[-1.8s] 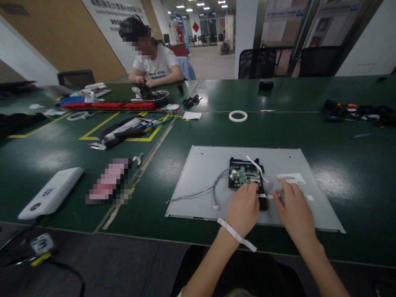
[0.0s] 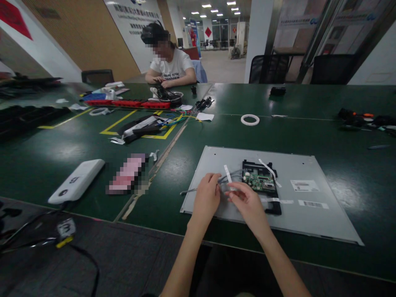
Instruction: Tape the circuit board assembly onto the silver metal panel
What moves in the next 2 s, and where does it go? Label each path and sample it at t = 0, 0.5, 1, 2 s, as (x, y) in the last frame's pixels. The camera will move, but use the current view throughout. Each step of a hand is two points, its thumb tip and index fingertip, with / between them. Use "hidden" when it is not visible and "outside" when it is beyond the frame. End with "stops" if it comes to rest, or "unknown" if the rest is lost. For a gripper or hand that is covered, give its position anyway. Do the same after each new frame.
left hand: (216, 186)/(223, 178) (217, 189)/(230, 172) (213, 182)/(227, 167) (228, 179)/(231, 169)
right hand: (229, 194)/(227, 186) (233, 192)/(228, 188) (238, 192)/(231, 188) (245, 191)/(232, 190)

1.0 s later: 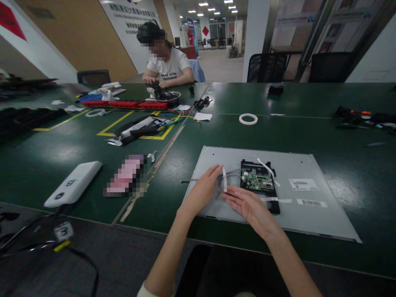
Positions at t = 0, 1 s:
left hand: (212, 182)/(225, 167) (226, 180)/(229, 169)

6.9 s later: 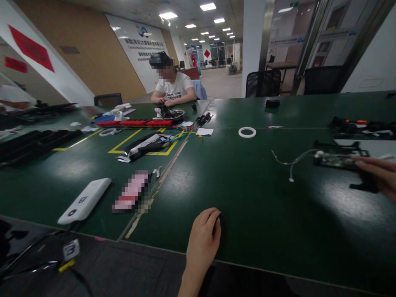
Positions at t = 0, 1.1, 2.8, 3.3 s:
white tape strip: hidden (395, 178) (344, 170) (227, 194)
left hand: (217, 221)/(222, 213) (221, 218)/(225, 207) (260, 186)/(258, 172) (259, 186)/(257, 172)

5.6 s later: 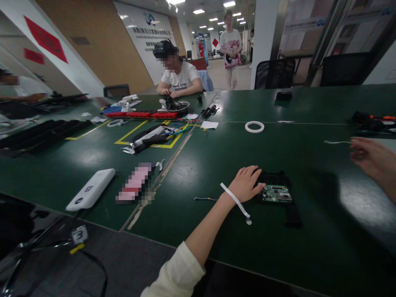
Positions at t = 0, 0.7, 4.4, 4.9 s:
white tape strip: hidden (231, 193) (241, 193) (241, 194)

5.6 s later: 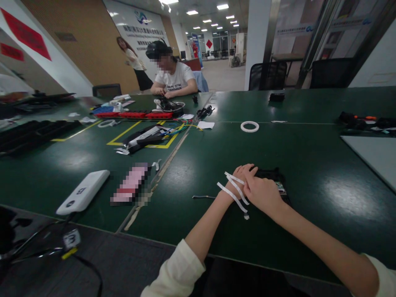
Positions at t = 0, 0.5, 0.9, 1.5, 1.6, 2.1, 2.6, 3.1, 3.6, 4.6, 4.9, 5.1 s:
silver metal panel: (376, 154) (376, 154) (382, 160) outside (395, 174) (353, 195) (293, 196) (282, 196) (275, 194) (269, 197) stops
circuit board assembly in black bracket: (277, 186) (277, 186) (272, 186) (274, 187) (276, 187) (279, 188) (269, 184) (267, 187) (271, 183) (268, 183) stops
white tape strip: (235, 178) (241, 182) (242, 185) (241, 182) (242, 181) (236, 178) (226, 176) (232, 180) (237, 181) stops
white tape strip: (238, 190) (237, 188) (237, 190) (237, 189) (237, 188) (230, 185) (220, 184) (227, 187) (232, 187) stops
white tape strip: (233, 196) (232, 196) (230, 195) (229, 193) (230, 193) (222, 191) (211, 189) (219, 192) (225, 190) stops
left hand: (255, 186)/(259, 170) (263, 182)/(259, 165) (269, 204)/(265, 167) (267, 202)/(265, 164) (267, 201)/(267, 163) (265, 203)/(266, 159) (255, 198)/(256, 157) (257, 202)/(257, 162) (261, 200)/(260, 162) (260, 200)/(258, 163) stops

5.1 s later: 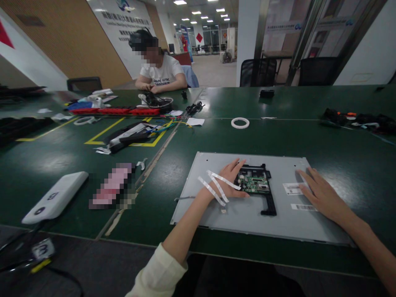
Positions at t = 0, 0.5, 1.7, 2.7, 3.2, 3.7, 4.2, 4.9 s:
white tape strip: (225, 180) (225, 181) (222, 181) (270, 165) (263, 168) stops
white tape strip: (219, 187) (220, 188) (220, 190) (228, 183) (230, 181) stops
white tape strip: (212, 191) (212, 191) (212, 193) (221, 188) stops
left hand: (248, 198)/(246, 161) (248, 200)/(246, 163) (245, 192)/(245, 164) (254, 174)/(257, 162) (254, 170)/(255, 162) (255, 171)/(259, 165) stops
right hand: (302, 187)/(300, 172) (262, 188)/(259, 167) (235, 186)/(233, 183) (279, 172)/(279, 168) (274, 175)/(274, 175) (274, 176)/(275, 175) (274, 179)/(273, 174) (273, 182)/(273, 178)

